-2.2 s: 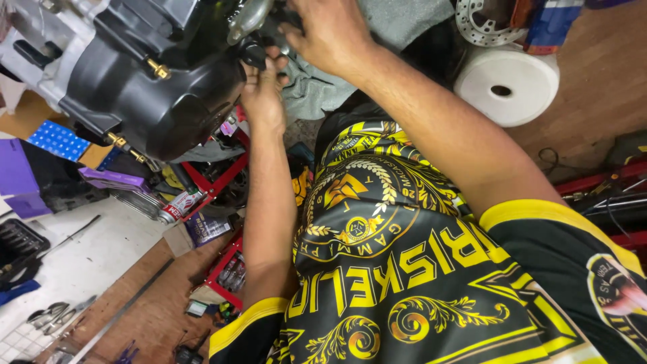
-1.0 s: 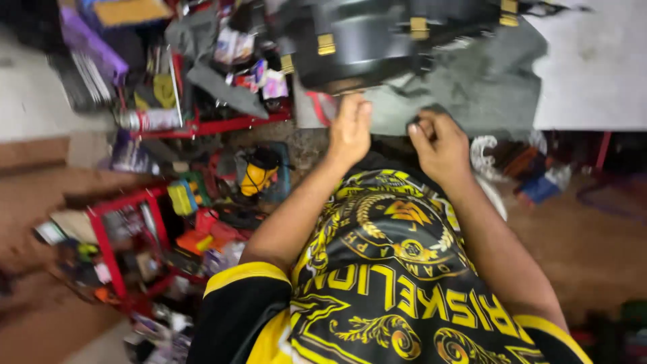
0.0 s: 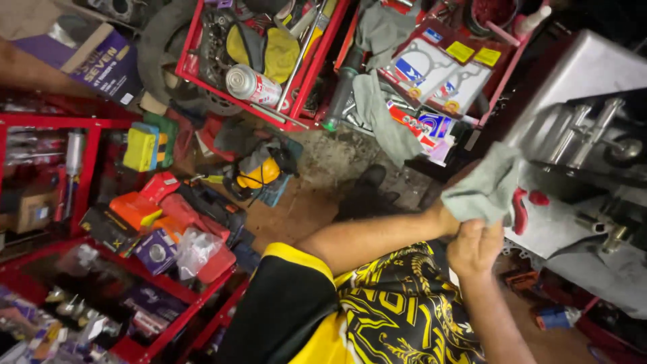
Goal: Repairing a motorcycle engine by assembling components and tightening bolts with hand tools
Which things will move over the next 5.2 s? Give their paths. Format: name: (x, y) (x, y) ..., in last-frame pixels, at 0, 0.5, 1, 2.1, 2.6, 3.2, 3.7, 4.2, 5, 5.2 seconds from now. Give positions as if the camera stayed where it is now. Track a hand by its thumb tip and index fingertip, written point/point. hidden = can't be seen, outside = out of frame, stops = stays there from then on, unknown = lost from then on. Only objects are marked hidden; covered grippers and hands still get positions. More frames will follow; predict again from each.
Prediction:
grey cloth rag: (485, 187) (447, 187) (457, 204) (643, 277) stops
steel T-handle socket wrench: (301, 56) (301, 56) (301, 56) (301, 56) (301, 56) (304, 50) (424, 229) (561, 325) (585, 314) (567, 294)
left hand: (488, 206)/(489, 174) (443, 183)/(439, 190) (472, 209)/(451, 207) (508, 286)/(512, 269) (313, 117)/(309, 104) (303, 77)/(295, 80) (415, 252)/(422, 245) (528, 336)/(524, 336) (527, 361)/(521, 358) (521, 352)/(516, 348)
right hand: (479, 218)/(481, 198) (471, 206)/(477, 200) (445, 222)/(454, 223) outside (496, 326)/(507, 324) (402, 311)/(417, 308) (384, 317)/(430, 307) outside outside outside

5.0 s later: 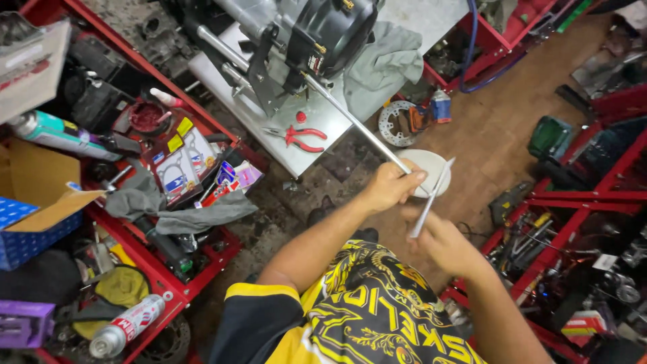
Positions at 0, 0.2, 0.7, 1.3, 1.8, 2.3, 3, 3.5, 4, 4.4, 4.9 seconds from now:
steel T-handle socket wrench: (369, 133) (370, 130) (368, 139) (372, 138) (371, 135) (380, 131) (375, 134) (372, 138) (381, 128) (376, 128) (374, 129)
left hand: (422, 173)/(422, 175) (416, 175)/(415, 176) (410, 161)/(411, 173) (414, 166)/(420, 175) (416, 163)/(420, 174) (423, 151)/(428, 165) (440, 172)/(437, 173) (432, 163)/(426, 163) (437, 156)/(427, 159) (430, 157)/(422, 161) (421, 150)/(420, 161)
right hand: (413, 227)/(410, 219) (437, 223)/(437, 211) (420, 227)/(426, 205) (431, 212)/(460, 186) (430, 198)/(431, 185) (444, 189)/(430, 190) (471, 199)/(470, 172) (441, 253)/(440, 246) (440, 219)/(436, 204) (457, 197)/(477, 173) (459, 168)/(437, 180)

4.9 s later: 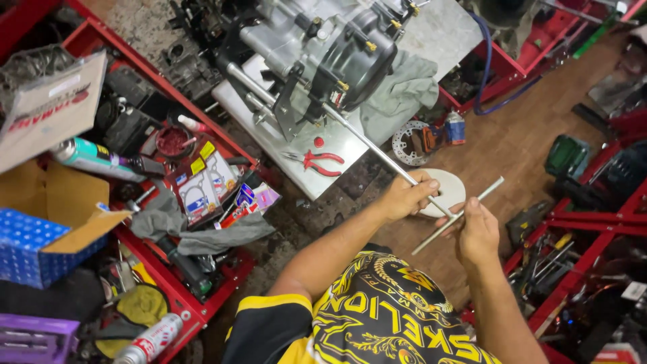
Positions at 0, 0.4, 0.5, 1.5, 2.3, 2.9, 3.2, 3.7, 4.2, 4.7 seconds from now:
steel T-handle socket wrench: (390, 162) (405, 175) (428, 167) (472, 79) (464, 80) (466, 69) (467, 68) (472, 59) (480, 71) (479, 67)
left hand: (437, 182)/(436, 192) (448, 197)/(449, 203) (474, 193)/(470, 198) (515, 99)/(510, 106) (521, 107)/(511, 111) (515, 90)/(507, 94) (511, 86)/(503, 91) (507, 72)/(504, 87) (522, 90)/(518, 101) (524, 87)/(523, 99)
right hand: (474, 200)/(453, 211) (455, 223)/(447, 224) (478, 217)/(472, 215) (526, 123)/(519, 124) (542, 152)/(546, 132) (497, 196)/(494, 193) (505, 179)/(503, 167) (519, 117)/(537, 92) (535, 117)/(534, 106) (537, 115)/(539, 104)

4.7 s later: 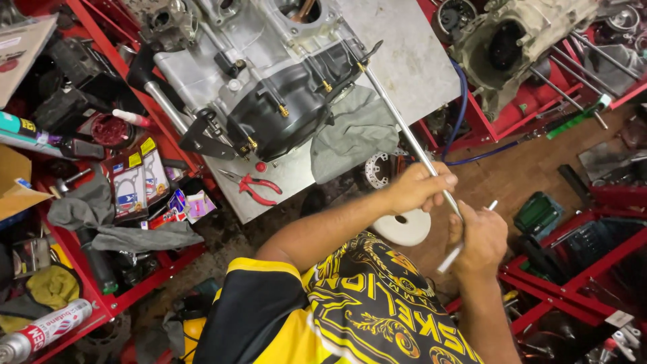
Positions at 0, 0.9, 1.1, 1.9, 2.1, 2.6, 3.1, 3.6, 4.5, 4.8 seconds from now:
steel T-handle socket wrench: (414, 145) (414, 141) (415, 144) (418, 139) (418, 140) (417, 142) (409, 155) (400, 167) (391, 158) (389, 163)
left hand: (453, 179)/(453, 187) (465, 201)/(463, 201) (470, 196)/(457, 196) (461, 172)/(449, 171) (460, 169)/(449, 172) (453, 162)/(452, 177) (453, 185)/(455, 193) (437, 192)/(438, 202) (442, 216)/(428, 216) (437, 209)/(425, 209)
right hand: (451, 216)/(459, 203) (463, 199)/(478, 185) (478, 256)/(472, 251) (470, 243)/(479, 224) (465, 227)/(497, 214) (463, 209)/(466, 191) (460, 226)/(466, 206) (444, 240)/(449, 219) (442, 296)/(436, 298) (415, 280)/(414, 274)

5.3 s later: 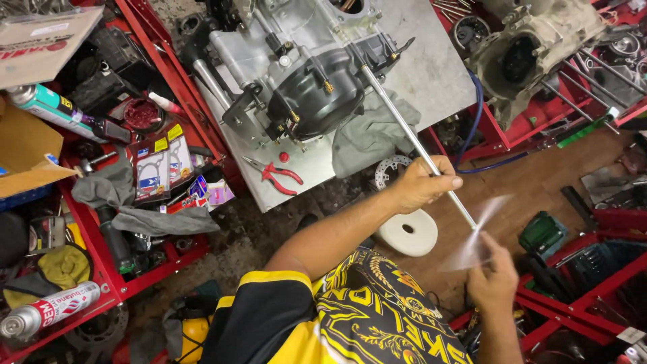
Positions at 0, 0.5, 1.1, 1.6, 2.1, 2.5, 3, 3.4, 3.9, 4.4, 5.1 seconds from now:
steel T-handle socket wrench: (420, 148) (412, 149) (408, 181) (390, 182) (394, 177) (398, 175) (385, 174) (396, 179) (389, 179) (387, 197) (363, 200)
left hand: (460, 181)/(447, 182) (449, 178)/(443, 176) (440, 203)/(439, 210) (423, 206)/(423, 219) (448, 244)/(437, 244) (447, 236)/(434, 235) (438, 219)/(424, 220) (434, 217)/(421, 216) (428, 208)/(419, 212) (413, 234)/(409, 238) (400, 265)/(394, 263)
right hand: (469, 252)/(480, 234) (447, 227)/(458, 217) (461, 262)/(465, 251) (433, 272)/(447, 258) (436, 327)/(431, 292) (452, 303)/(454, 281) (427, 308)/(419, 299) (466, 284)/(468, 265) (449, 273)/(445, 259) (442, 293)/(444, 280) (422, 296)/(404, 296)

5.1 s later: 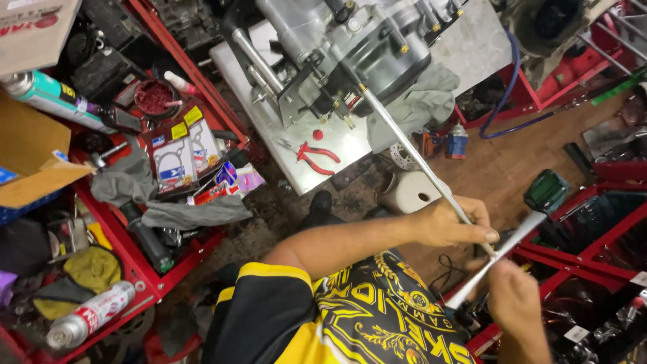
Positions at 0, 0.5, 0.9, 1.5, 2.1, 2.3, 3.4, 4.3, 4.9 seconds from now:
steel T-handle socket wrench: (429, 173) (433, 175) (426, 171) (425, 171) (430, 181) (433, 187) (369, 180) (359, 166) (364, 166)
left hand: (493, 238)/(481, 236) (486, 218)/(470, 215) (479, 211)/(463, 208) (471, 202)/(457, 202) (461, 186)/(454, 211) (458, 194)/(452, 220) (413, 216)/(406, 220) (394, 191)/(386, 197) (395, 184)/(393, 201)
right hand: (500, 265)/(474, 265) (437, 287)/(440, 292) (457, 265)/(459, 247) (475, 259)/(525, 243) (467, 248)/(475, 233) (472, 251)/(474, 237) (413, 246)/(401, 237) (421, 249)/(428, 228) (409, 232)/(402, 235)

